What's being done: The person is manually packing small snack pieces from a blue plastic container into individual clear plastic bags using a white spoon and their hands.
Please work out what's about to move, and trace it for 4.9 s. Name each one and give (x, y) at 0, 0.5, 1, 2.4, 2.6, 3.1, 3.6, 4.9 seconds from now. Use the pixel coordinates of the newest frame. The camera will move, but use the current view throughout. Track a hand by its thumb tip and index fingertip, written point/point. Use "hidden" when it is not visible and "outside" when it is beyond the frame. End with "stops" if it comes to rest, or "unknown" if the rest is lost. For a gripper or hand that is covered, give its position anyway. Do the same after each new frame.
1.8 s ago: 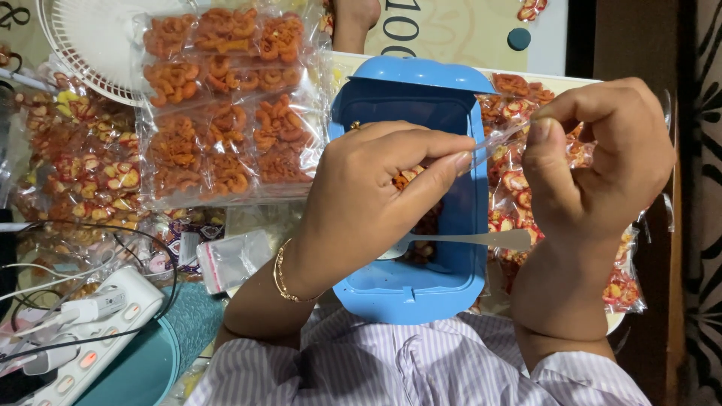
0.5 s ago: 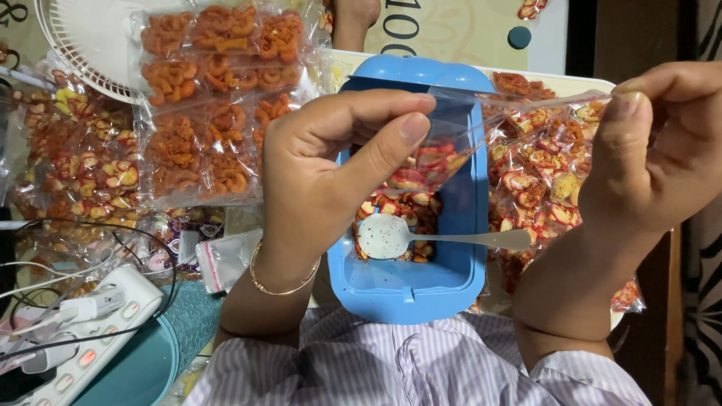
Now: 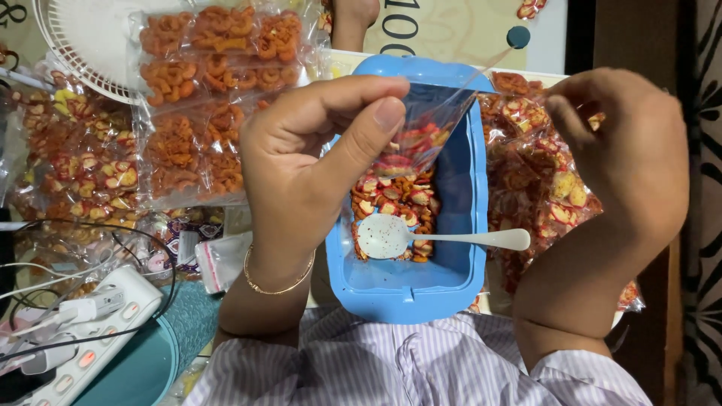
small clear bag of red and yellow snacks: (415, 138) (427, 143) (441, 147) (481, 132) (489, 135) (482, 141) (476, 143) (490, 134)
left hand: (392, 108)/(396, 89) (409, 120)/(414, 101) (420, 127)/(428, 107) (472, 157)/(480, 125) (467, 140)/(483, 105) (454, 122)/(480, 91) (442, 113)/(479, 93) (462, 143)/(476, 121)
right hand: (559, 102)/(557, 97) (566, 100)/(649, 4) (589, 108)/(620, 56) (499, 154)/(505, 111) (496, 153)/(503, 114) (540, 112)/(550, 91) (551, 116)/(564, 104) (549, 101)/(557, 94)

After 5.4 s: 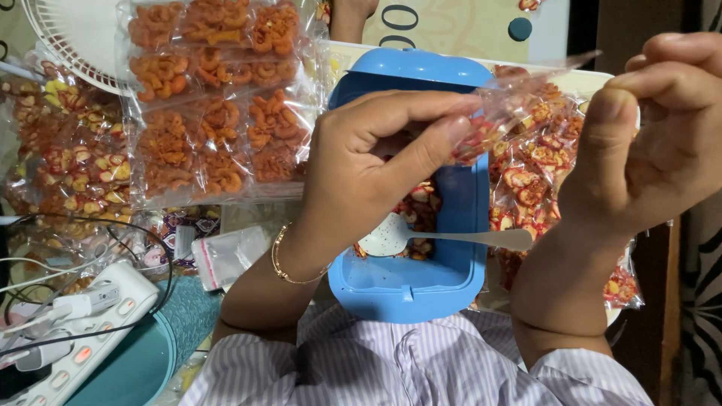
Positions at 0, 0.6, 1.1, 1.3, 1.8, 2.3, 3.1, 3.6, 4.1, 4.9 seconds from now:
small clear bag of red and yellow snacks: (494, 122) (461, 116) (480, 130) (490, 140) (477, 136) (473, 142) (476, 144) (493, 125) (502, 144) (496, 117)
left hand: (456, 126)/(472, 104) (429, 107)/(443, 84) (446, 116)/(461, 87) (465, 130)/(482, 94) (450, 108)/(488, 86) (447, 108)/(487, 90) (443, 116)/(487, 96) (485, 148)/(501, 101) (469, 155)/(488, 141) (481, 145)/(479, 119)
right hand: (619, 90)/(617, 81) (618, 60)/(649, 10) (583, 124)/(604, 57) (542, 125)/(560, 68) (548, 124)/(550, 121) (539, 127)/(533, 128) (570, 168)/(538, 149) (506, 141)/(519, 105) (546, 158)/(537, 136) (499, 141)/(518, 118)

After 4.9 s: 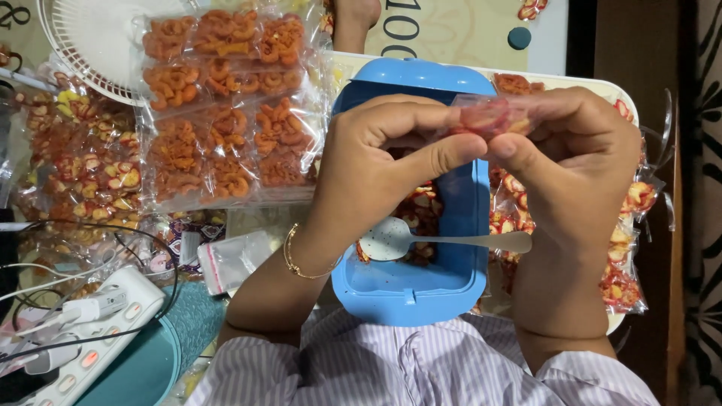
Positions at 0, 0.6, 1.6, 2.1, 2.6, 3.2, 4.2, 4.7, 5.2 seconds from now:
small clear bag of red and yellow snacks: (490, 120) (499, 131) (478, 152) (475, 117) (472, 116) (474, 128) (567, 98) hidden hidden
left hand: (474, 145)/(473, 121) (436, 109)/(471, 91) (479, 168)/(479, 139) (448, 121)/(463, 93) (452, 119)/(470, 95) (451, 125)/(463, 107) (411, 95)/(453, 46) (415, 140)/(427, 75) (474, 221)/(489, 167)
right hand: (493, 142)/(511, 120) (512, 157)/(529, 124) (488, 153)/(500, 129) (500, 139)/(509, 110) (514, 129)/(509, 103) (495, 144)/(493, 117) (616, 118)/(596, 91) outside (642, 207)/(652, 189)

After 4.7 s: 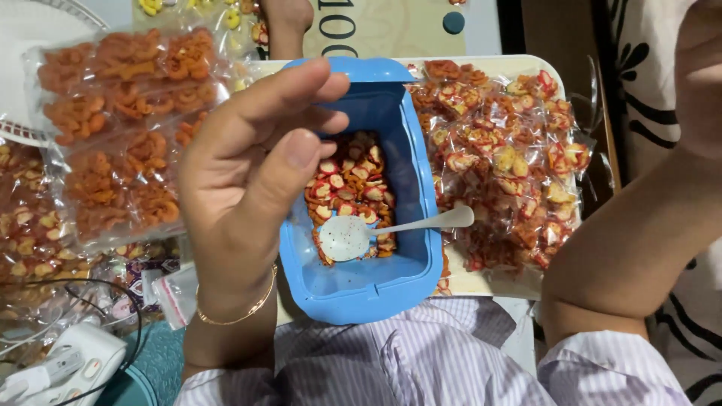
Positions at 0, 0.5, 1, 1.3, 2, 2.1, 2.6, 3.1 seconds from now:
left hand: (306, 138)/(313, 73) (373, 209)/(383, 154) (248, 292)/(234, 273) (247, 290)/(219, 274) (255, 272)/(233, 253) (258, 273)/(237, 254) (261, 287)/(243, 263) (269, 287)/(247, 269)
right hand: (689, 27)/(663, 6) (571, 168)/(578, 150) (620, 190)/(615, 167) (608, 183)/(606, 157) (591, 181)/(599, 162) (590, 181)/(601, 163) (589, 177)/(599, 162) (595, 181)/(604, 165)

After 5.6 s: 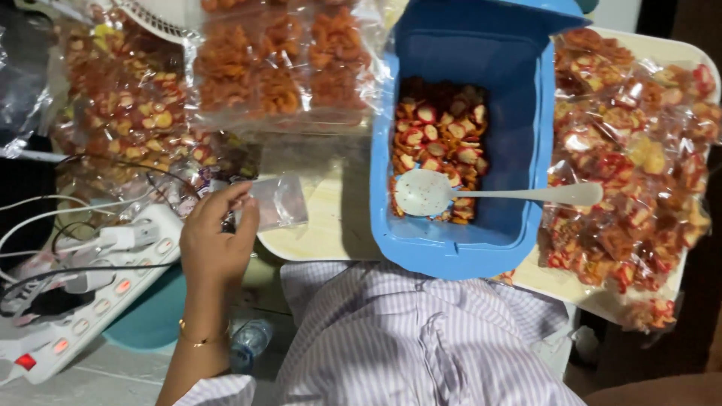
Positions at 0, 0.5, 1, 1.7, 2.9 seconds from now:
stack of empty clear plastic bags: (271, 203) (280, 209) (322, 268) (470, 290) (343, 269)
single empty clear plastic bag: hidden hidden hidden (494, 291) (578, 289)
left hand: (251, 204)/(248, 187) (288, 214)/(259, 178) (322, 267)/(321, 240) (457, 309)/(456, 276) (348, 289)/(343, 260)

